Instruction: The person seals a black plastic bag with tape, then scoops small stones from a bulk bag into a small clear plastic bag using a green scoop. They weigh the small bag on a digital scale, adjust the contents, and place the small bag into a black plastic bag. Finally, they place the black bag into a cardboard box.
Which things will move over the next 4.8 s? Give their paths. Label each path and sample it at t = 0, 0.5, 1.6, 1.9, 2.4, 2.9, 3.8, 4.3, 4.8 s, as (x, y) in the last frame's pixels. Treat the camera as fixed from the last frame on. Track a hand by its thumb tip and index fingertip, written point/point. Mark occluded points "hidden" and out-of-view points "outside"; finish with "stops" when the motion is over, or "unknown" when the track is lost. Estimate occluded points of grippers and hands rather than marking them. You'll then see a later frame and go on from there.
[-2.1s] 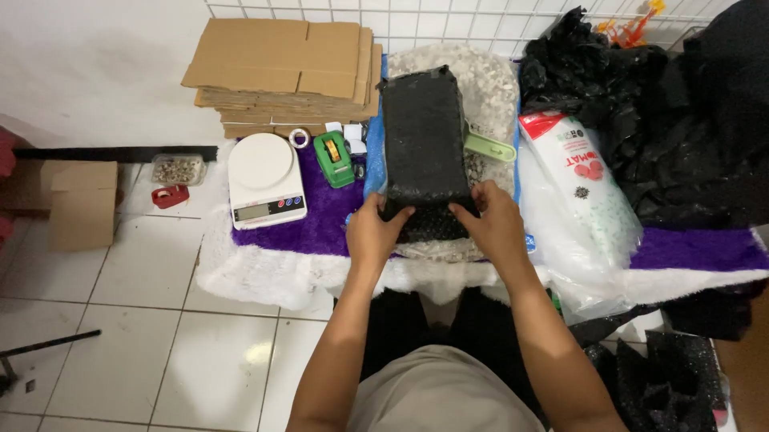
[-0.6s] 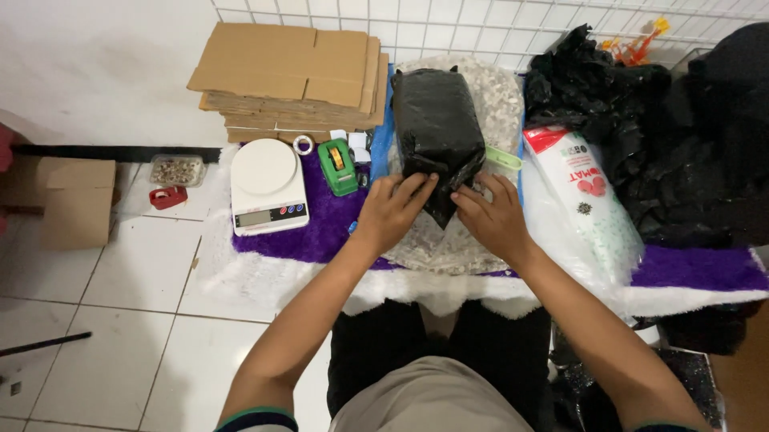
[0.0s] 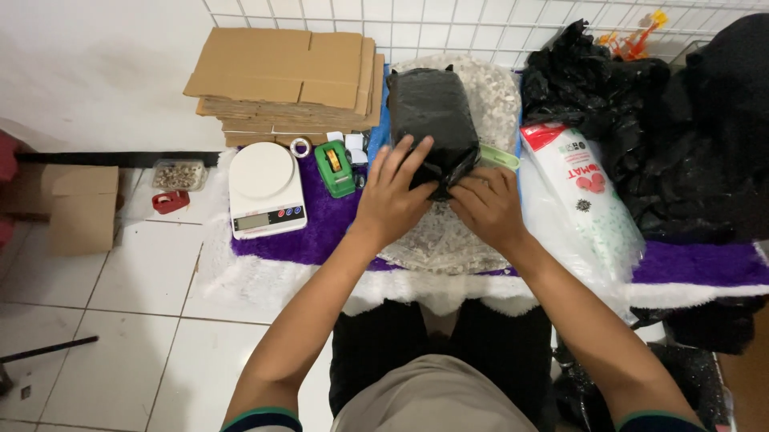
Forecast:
black plastic-wrapped package: (433, 130) (427, 136) stops
left hand: (432, 184)/(432, 183) (432, 200)/(428, 193) (433, 197)/(428, 200) (432, 195)/(426, 194) (423, 189)/(410, 174) (341, 183)/(330, 177) (333, 176)/(341, 179) (342, 192)/(346, 190) (340, 202)/(346, 203)
right hand: (445, 190)/(450, 190) (445, 195)/(450, 195) (442, 197)/(449, 202) (441, 193)/(448, 198) (442, 194)/(448, 199) (436, 196)/(442, 201) stops

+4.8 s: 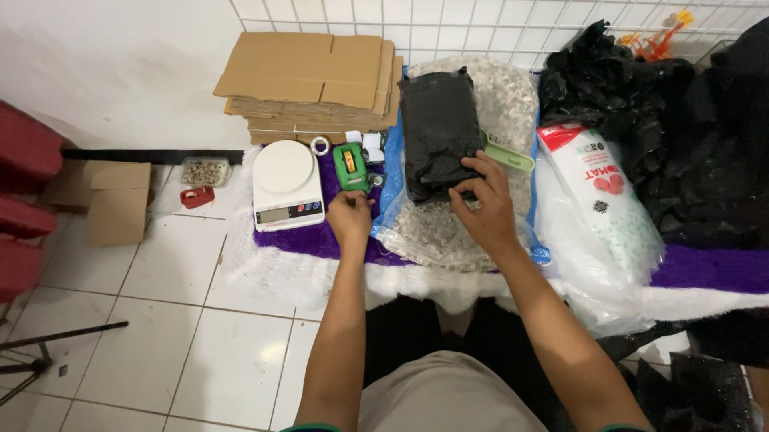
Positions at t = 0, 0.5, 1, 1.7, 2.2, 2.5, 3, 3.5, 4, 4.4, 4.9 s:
left hand: (360, 198)/(366, 199) (440, 221)/(441, 214) (439, 209)/(425, 177) (438, 197)/(430, 176) (447, 197)/(438, 189) (445, 195)/(443, 192) (441, 194)/(443, 194) (438, 203)/(439, 202) (441, 200)/(444, 197) stops

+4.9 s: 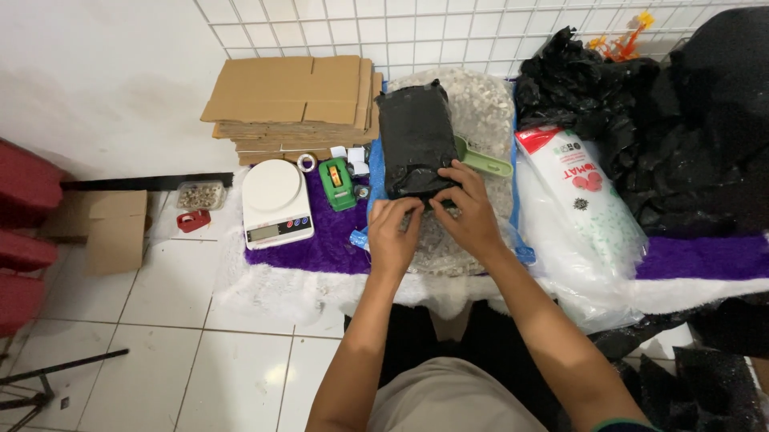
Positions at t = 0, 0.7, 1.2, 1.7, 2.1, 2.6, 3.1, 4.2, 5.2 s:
left hand: (421, 207)/(422, 203) (418, 196)/(406, 188) (416, 195)/(414, 188) (345, 219)/(334, 204) (338, 213)/(335, 203) (337, 212)/(333, 204) (337, 213)/(333, 204) (332, 211)/(330, 201) (405, 235)/(406, 231)
right hand: (432, 199)/(438, 202) (431, 199)/(436, 202) (430, 196)/(441, 189) (377, 241)/(375, 237) (348, 194)/(349, 192) (344, 192)/(346, 193) (344, 203)/(352, 207) (350, 203)/(351, 204) (414, 220)/(416, 214)

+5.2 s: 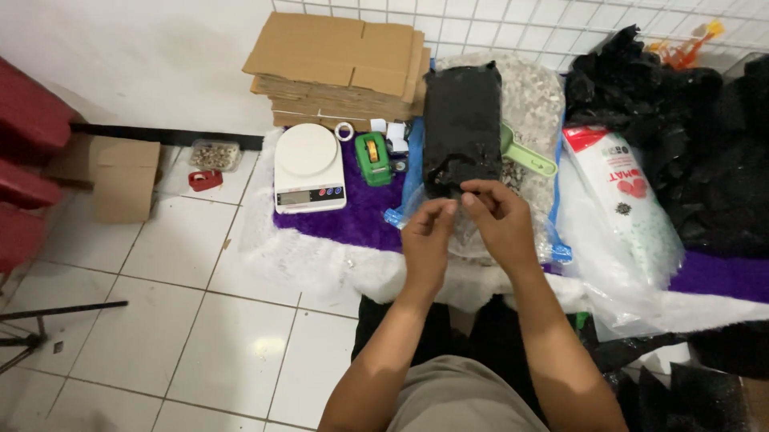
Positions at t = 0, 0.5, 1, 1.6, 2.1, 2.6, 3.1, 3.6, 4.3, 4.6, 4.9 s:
left hand: (455, 208)/(457, 204) (472, 221)/(476, 218) (460, 205)/(437, 165) (464, 190)/(443, 162) (467, 191)/(448, 163) (480, 181)/(458, 151) (482, 178)/(460, 147) (481, 181)/(458, 151) (492, 193)/(455, 147) (448, 151)/(430, 148) (482, 184)/(448, 166)
right hand: (465, 195)/(465, 189) (480, 212)/(478, 210) (481, 209)/(480, 206) (475, 199)/(471, 196) (480, 186)/(481, 188) (490, 181)/(486, 180) (491, 186)/(484, 177) (496, 187)/(510, 156) (491, 189)/(511, 152) (508, 171)/(507, 155) (513, 170)/(518, 153)

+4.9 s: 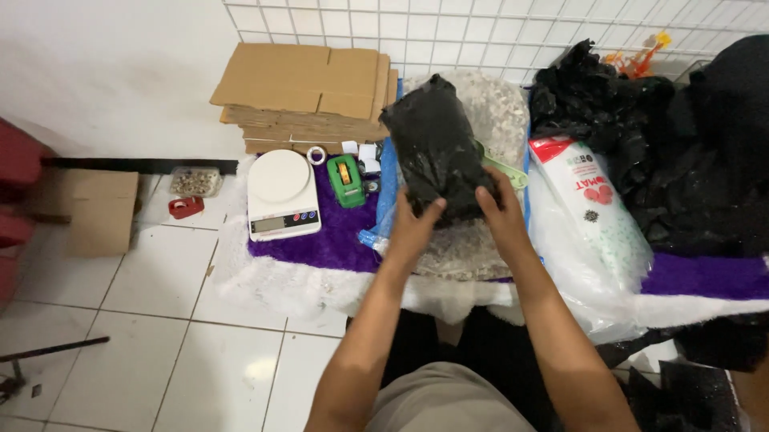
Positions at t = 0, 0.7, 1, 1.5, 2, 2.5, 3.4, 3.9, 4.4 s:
black plastic-wrapped package: (439, 151) (495, 241) (489, 239) (484, 235) (483, 179) (490, 203) (465, 200) stops
left hand: (450, 200)/(418, 182) (405, 200)/(414, 195) (442, 207)/(413, 198) (449, 205)/(417, 199) (450, 205)/(407, 217) (487, 280)/(468, 204) (481, 256)/(468, 219) (389, 197)/(390, 189) (355, 193)/(345, 189)
right hand: (480, 185)/(485, 167) (570, 222)/(549, 197) (558, 207)/(538, 190) (539, 207)/(537, 202) (520, 186)/(519, 175) (516, 200)/(504, 216) (509, 209)/(511, 182) (475, 236)/(471, 215) (470, 239)/(469, 213)

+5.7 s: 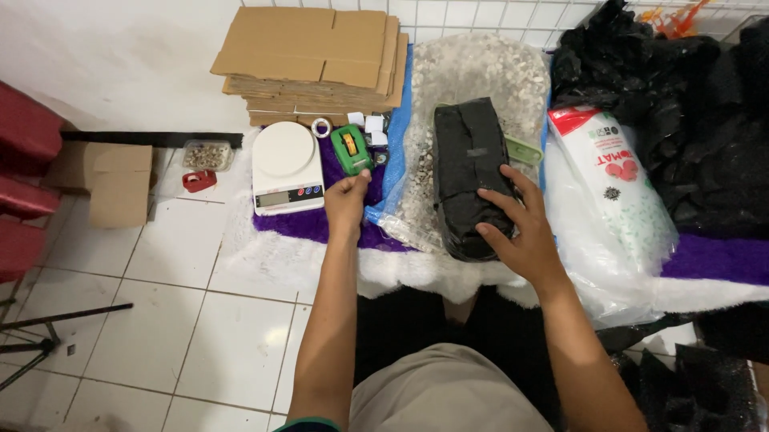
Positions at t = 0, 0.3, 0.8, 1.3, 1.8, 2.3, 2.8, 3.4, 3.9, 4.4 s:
left hand: (367, 177)/(368, 180) (374, 175)/(367, 178) (368, 180)/(361, 183) (360, 177)/(364, 183) (359, 177)/(340, 163) (348, 155)/(351, 149) (351, 148)/(351, 154) (365, 172)/(362, 172) (364, 177)/(366, 177) (394, 197)/(397, 194)
right hand: (474, 224)/(478, 193) (473, 223)/(478, 191) (475, 222)/(480, 190) (475, 220)/(479, 190) (476, 220)/(479, 188) (477, 220)/(480, 190) (476, 219)/(480, 190) (476, 216)/(480, 187) (478, 219)/(482, 189) (508, 210)/(522, 171)

